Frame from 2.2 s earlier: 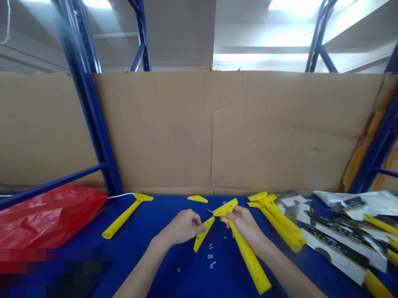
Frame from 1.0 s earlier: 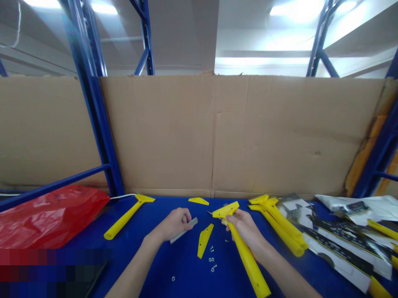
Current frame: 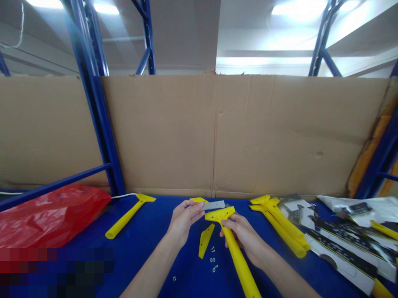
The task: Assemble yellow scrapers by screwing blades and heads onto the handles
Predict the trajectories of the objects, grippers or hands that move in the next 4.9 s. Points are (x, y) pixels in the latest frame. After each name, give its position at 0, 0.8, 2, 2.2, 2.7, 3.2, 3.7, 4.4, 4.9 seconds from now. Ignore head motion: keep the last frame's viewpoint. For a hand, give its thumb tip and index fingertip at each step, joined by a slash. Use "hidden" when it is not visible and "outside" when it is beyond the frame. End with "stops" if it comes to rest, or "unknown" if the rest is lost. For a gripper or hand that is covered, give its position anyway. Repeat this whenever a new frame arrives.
yellow scraper head plate: (206, 240) (206, 240) (206, 240) (206, 240) (206, 240) (206, 240) (206, 240) (195, 226) (189, 214)
metal scraper blade: (211, 206) (220, 209) (225, 211) (224, 211) (224, 212) (223, 214) (223, 212) stops
left hand: (203, 203)/(196, 204) (214, 207)/(208, 207) (218, 211)/(216, 212) (216, 209)/(214, 210) (215, 211)/(214, 209) (215, 212)/(213, 211) (201, 210)/(202, 211) (199, 221)/(196, 219) (193, 200)/(186, 207)
right hand: (222, 221)/(220, 219) (220, 219)/(217, 218) (222, 211)/(224, 223) (223, 211)/(222, 221) (222, 210)/(222, 224) (223, 215)/(220, 224) (223, 218)/(221, 221) (224, 222)/(224, 221) (223, 222)/(223, 220)

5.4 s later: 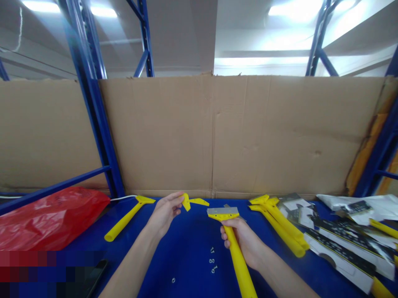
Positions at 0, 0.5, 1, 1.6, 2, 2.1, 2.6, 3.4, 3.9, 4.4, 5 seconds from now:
yellow scraper head plate: (186, 202) (188, 205) (182, 207) (211, 204) (219, 216) stops
left hand: (186, 197)/(183, 194) (185, 196)/(184, 196) (181, 204)/(181, 199) (206, 203)/(205, 204) (213, 211)/(212, 212) (213, 212)/(213, 213) (214, 212)/(212, 209) (182, 260)/(185, 249) (167, 285)/(174, 270) (170, 284)/(175, 275) (169, 279)/(174, 271)
right hand: (223, 222)/(223, 221) (221, 223)/(221, 221) (222, 224)/(221, 221) (220, 227)/(217, 223) (218, 228)/(217, 224) (217, 229)/(217, 225) (219, 219)/(221, 224) stops

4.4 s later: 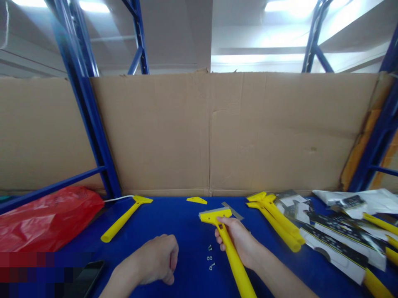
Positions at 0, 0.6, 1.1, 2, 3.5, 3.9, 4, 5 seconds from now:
left hand: (167, 283)/(173, 273) (166, 278)/(172, 269) (171, 274)/(171, 273) (197, 224)/(193, 229) (206, 213)/(204, 213) (205, 222)/(212, 217) (206, 222)/(212, 217) (204, 220)/(206, 211)

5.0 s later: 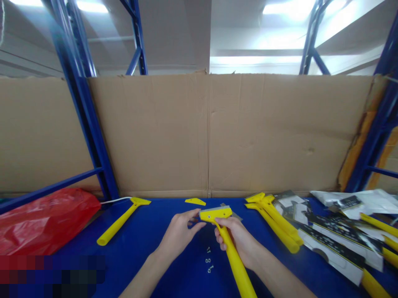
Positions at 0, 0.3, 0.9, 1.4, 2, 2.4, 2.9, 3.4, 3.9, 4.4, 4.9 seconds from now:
yellow scraper handle: (233, 254) (233, 254) (231, 255) (230, 256) (233, 255) (234, 254) (221, 201) (193, 191) stops
yellow scraper head plate: (216, 214) (215, 215) (214, 217) (213, 218) (216, 216) (217, 214) (201, 217) hidden hidden hidden hidden
metal scraper blade: (215, 209) (214, 210) (213, 212) (212, 213) (215, 211) (216, 210) (211, 214) (208, 217) (207, 217) (204, 226) (201, 229)
small metal screw: (209, 250) (209, 250) (209, 250) (209, 250) (209, 250) (209, 250) (209, 250) (209, 250) (207, 240) (205, 217) (201, 219)
left hand: (203, 222)/(205, 212) (204, 224)/(205, 210) (213, 228)/(223, 215) (212, 231)/(222, 214) (206, 227)/(213, 209) (204, 223)/(211, 219) (200, 217)/(204, 218) (203, 217)/(202, 219) (204, 218)/(203, 219) (206, 220)/(205, 220) (207, 222)/(206, 223)
right hand: (216, 219)/(215, 223) (214, 219)/(214, 224) (213, 223)/(213, 229) (212, 221)/(213, 229) (214, 218)/(214, 224) (214, 217)/(214, 224) (220, 207)/(207, 220) (213, 251)/(207, 252) (209, 238)/(207, 243) (205, 216)/(204, 219) (203, 217)/(199, 219)

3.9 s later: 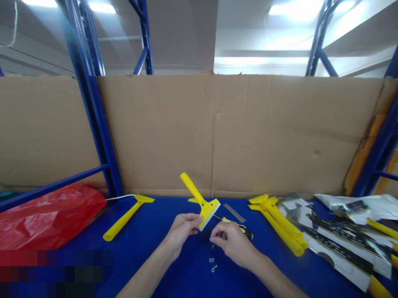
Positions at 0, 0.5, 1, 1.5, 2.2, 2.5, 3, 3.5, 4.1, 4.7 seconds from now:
metal scraper blade: (211, 217) (207, 225) (205, 228) (205, 228) (211, 220) (211, 217) (210, 217) (210, 218) (210, 219) hidden
yellow and black screwdriver: (235, 225) (235, 225) (235, 225) (235, 225) (232, 226) (231, 226) (247, 208) (234, 221) (233, 222) (228, 221)
small metal screw: (211, 239) (208, 216) (205, 218) (205, 219) hidden hidden hidden hidden hidden hidden
right hand: (212, 238)/(210, 243) (208, 215)/(207, 218) (207, 216)/(202, 219) (206, 218)/(203, 222) (219, 213)/(219, 213) (238, 230)/(236, 224) (254, 209)/(250, 204) (244, 223)/(238, 219) (243, 224)/(238, 220) (240, 224)/(237, 203)

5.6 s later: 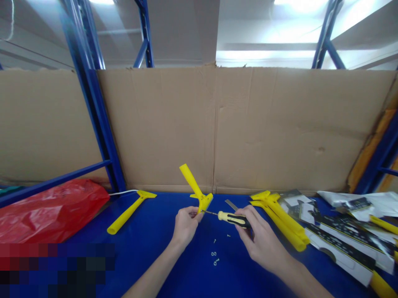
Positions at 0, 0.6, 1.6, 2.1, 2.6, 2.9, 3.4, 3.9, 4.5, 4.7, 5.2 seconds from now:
right hand: (239, 223)/(234, 219) (236, 217)/(233, 219) (242, 215)/(239, 206) (240, 215)/(238, 208) (243, 224)/(235, 219) (240, 220)/(234, 212) (240, 222)/(238, 213) (240, 215)/(238, 213) (243, 218)/(240, 209) (243, 218)/(241, 210) (241, 220)/(244, 209)

